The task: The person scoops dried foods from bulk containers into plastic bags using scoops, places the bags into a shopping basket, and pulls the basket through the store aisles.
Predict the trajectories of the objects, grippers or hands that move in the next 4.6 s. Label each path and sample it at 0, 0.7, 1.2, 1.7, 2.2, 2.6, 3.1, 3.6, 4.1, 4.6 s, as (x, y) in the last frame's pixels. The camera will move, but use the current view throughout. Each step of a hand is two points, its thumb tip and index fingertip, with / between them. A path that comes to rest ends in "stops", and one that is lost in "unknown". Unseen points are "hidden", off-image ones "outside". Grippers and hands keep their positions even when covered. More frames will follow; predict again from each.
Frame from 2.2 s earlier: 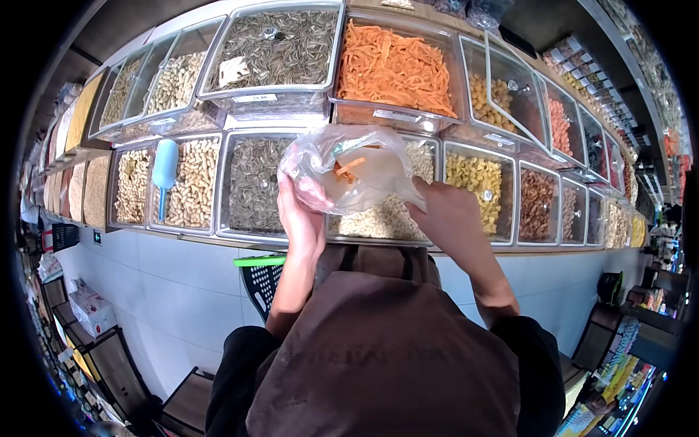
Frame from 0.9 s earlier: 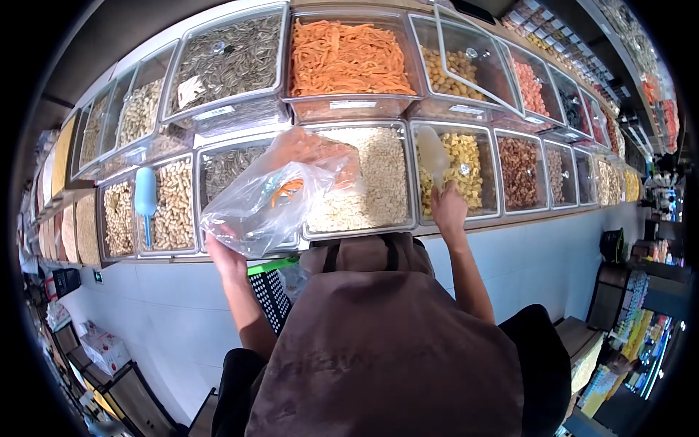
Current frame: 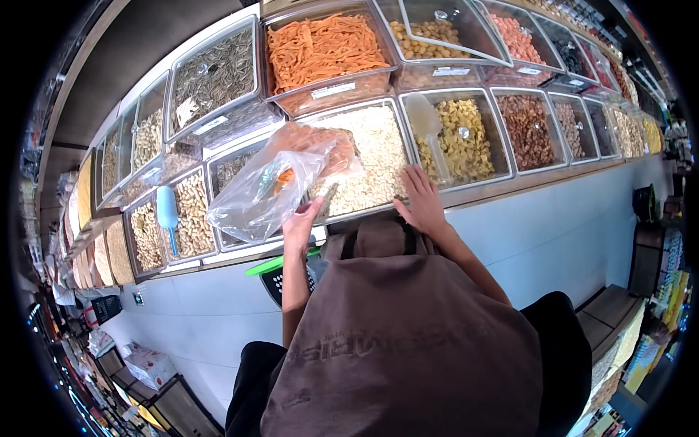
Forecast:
clear plastic bag of orange dried strips: (284, 180) (274, 179) (371, 281) (389, 303) (410, 339) (407, 353) (381, 358) (351, 338) (345, 333) (344, 332)
left hand: (320, 199)/(309, 198) (298, 184)/(293, 173) (361, 332)/(358, 312) (405, 331)/(394, 320) (415, 358)/(409, 352) (414, 371)/(414, 366) (389, 368)/(391, 364) (361, 357)/(372, 361) (337, 357)/(339, 358) (329, 341)/(329, 345)
right hand: (397, 201)/(406, 172) (410, 201)/(411, 171) (415, 248)/(393, 207) (412, 288)/(408, 284) (430, 329)/(429, 325) (425, 343)/(424, 336) (385, 349)/(386, 345) (349, 327)/(348, 323) (353, 317)/(350, 314) (361, 337)/(356, 330)

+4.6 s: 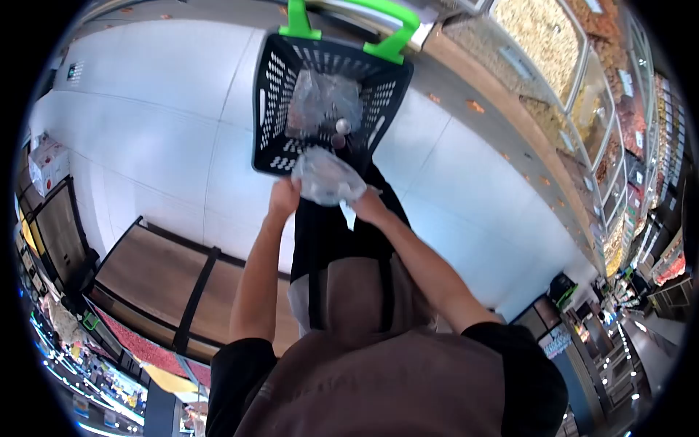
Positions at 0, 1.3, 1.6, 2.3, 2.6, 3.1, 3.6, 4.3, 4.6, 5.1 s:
clear plastic bag of orange dried strips: (327, 177) (327, 159) (325, 157) (280, 153) stops
black shopping basket with green handle: (328, 104) (328, 104) (328, 104) (328, 104) (330, 100) (343, 108) (304, 161) (273, 225) (271, 236) (285, 234)
left hand: (299, 178)/(293, 184) (314, 156)/(313, 162) (315, 152)/(312, 156) (367, 81)/(370, 85) outside/(401, 4) (412, 15)/(416, 27) (421, 161)/(417, 159) (346, 297)/(343, 289) (339, 305)/(332, 298) (350, 307)/(343, 301)
right hand: (348, 196)/(346, 183) (348, 152)/(348, 154) (345, 153)/(348, 156) (353, 155)/(356, 155) (383, 160)/(386, 163) (411, 169)/(412, 172) (383, 166)/(385, 162) (359, 265)/(366, 242) (349, 301)/(332, 296) (350, 298)/(351, 294)

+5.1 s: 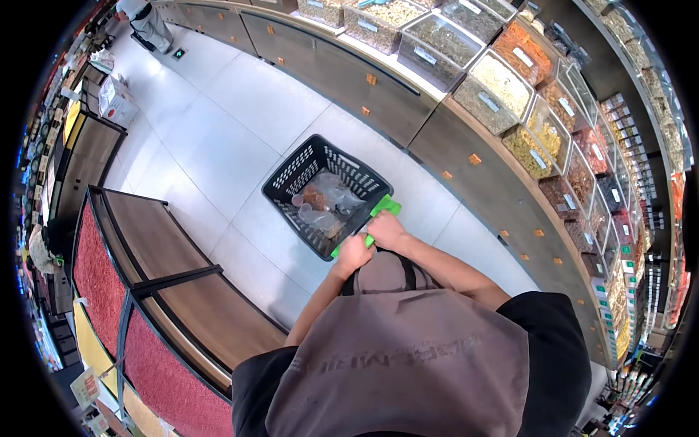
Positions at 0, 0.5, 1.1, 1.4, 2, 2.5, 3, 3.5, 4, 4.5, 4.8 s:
black shopping basket with green handle: (328, 197) (337, 188) (331, 158) (328, 144) (330, 135) (321, 128) (305, 113) (304, 107) (310, 104) (314, 86) (311, 75)
left hand: (373, 244)/(366, 242) (355, 253)/(353, 250) (346, 215)/(339, 213) (343, 197)/(334, 195) (352, 178)/(344, 180) (344, 172)/(338, 174) (313, 149)/(310, 153) (300, 146)/(300, 148) (306, 146)/(302, 148) (312, 114)/(306, 112) (313, 95)/(308, 96)
right hand: (375, 237)/(377, 233) (364, 248)/(367, 246) (354, 211)/(355, 210) (349, 191)/(349, 189) (357, 173)/(358, 172) (347, 164)/(350, 163) (319, 150)/(325, 149) (306, 143)/(314, 143) (308, 136)/(313, 138) (315, 105)/(317, 108) (327, 87)/(329, 89)

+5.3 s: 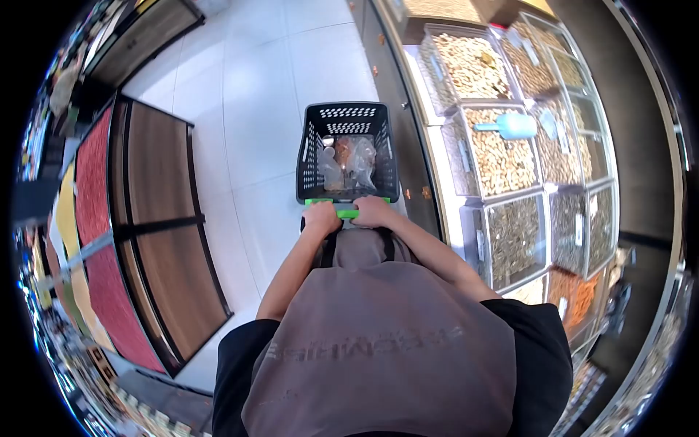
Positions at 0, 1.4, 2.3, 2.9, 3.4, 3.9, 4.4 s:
black shopping basket with green handle: (347, 154) (317, 95) (339, 64) (341, 59) (335, 71) (326, 98) (322, 138)
left hand: (333, 216)/(329, 212) (220, 177)/(233, 177) (334, 105)/(333, 99) (338, 106)/(332, 108) (335, 119)/(325, 120) (319, 142)/(315, 141) (313, 216)/(310, 211)
right hand: (353, 221)/(359, 213) (351, 138)/(356, 128) (347, 107)/(354, 102) (335, 97)/(351, 99) (364, 71)/(350, 96) (328, 129)/(340, 139) (323, 202)/(332, 208)

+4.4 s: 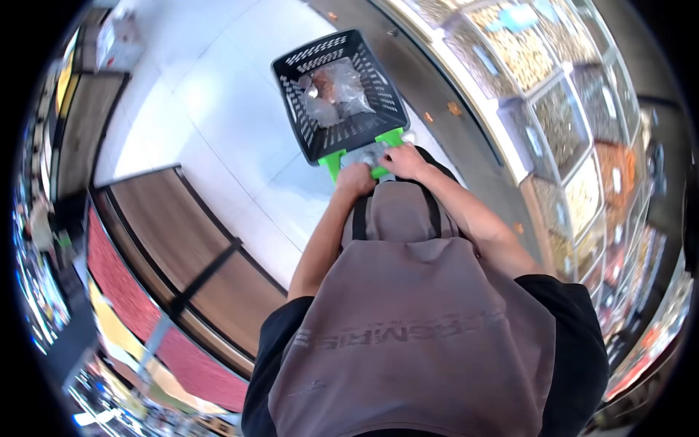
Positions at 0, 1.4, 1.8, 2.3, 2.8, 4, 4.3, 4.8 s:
black shopping basket with green handle: (340, 97) (450, 184) (466, 191) (482, 211) (515, 254) (512, 272) (503, 272) (489, 261)
left hand: (372, 179)/(364, 176) (439, 227)/(428, 225) (464, 235)/(454, 235) (474, 249)/(464, 248) (495, 284)/(488, 280) (501, 295)/(496, 293) (506, 297)/(498, 295) (500, 292)/(493, 288)
right hand: (379, 161)/(388, 162) (486, 272)/(479, 269) (523, 253)/(517, 254) (524, 255)/(523, 257) (530, 271)/(529, 270) (518, 296)/(515, 288) (514, 296)/(513, 292) (508, 288)/(507, 283)

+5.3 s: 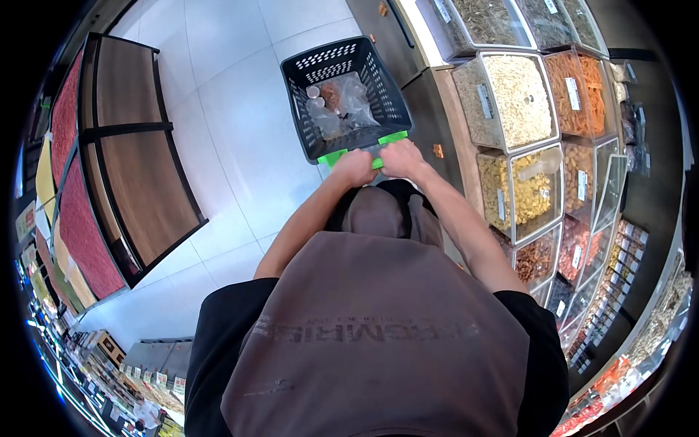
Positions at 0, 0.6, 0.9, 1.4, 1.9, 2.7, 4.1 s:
black shopping basket with green handle: (345, 99) (352, 111) (355, 109) (355, 73) (323, 63) (339, 114) (339, 114)
left hand: (373, 171)/(365, 168) (381, 188)/(373, 184) (378, 190)/(370, 187) (398, 138)/(388, 140) (430, 80)/(414, 61) (317, 122)/(318, 124) (325, 128)/(323, 129)
right hand: (386, 165)/(391, 162) (394, 183)/(397, 179) (391, 184)/(392, 181) (403, 132)/(405, 128) (413, 57)/(404, 47) (334, 96)/(335, 95) (349, 121)/(352, 114)

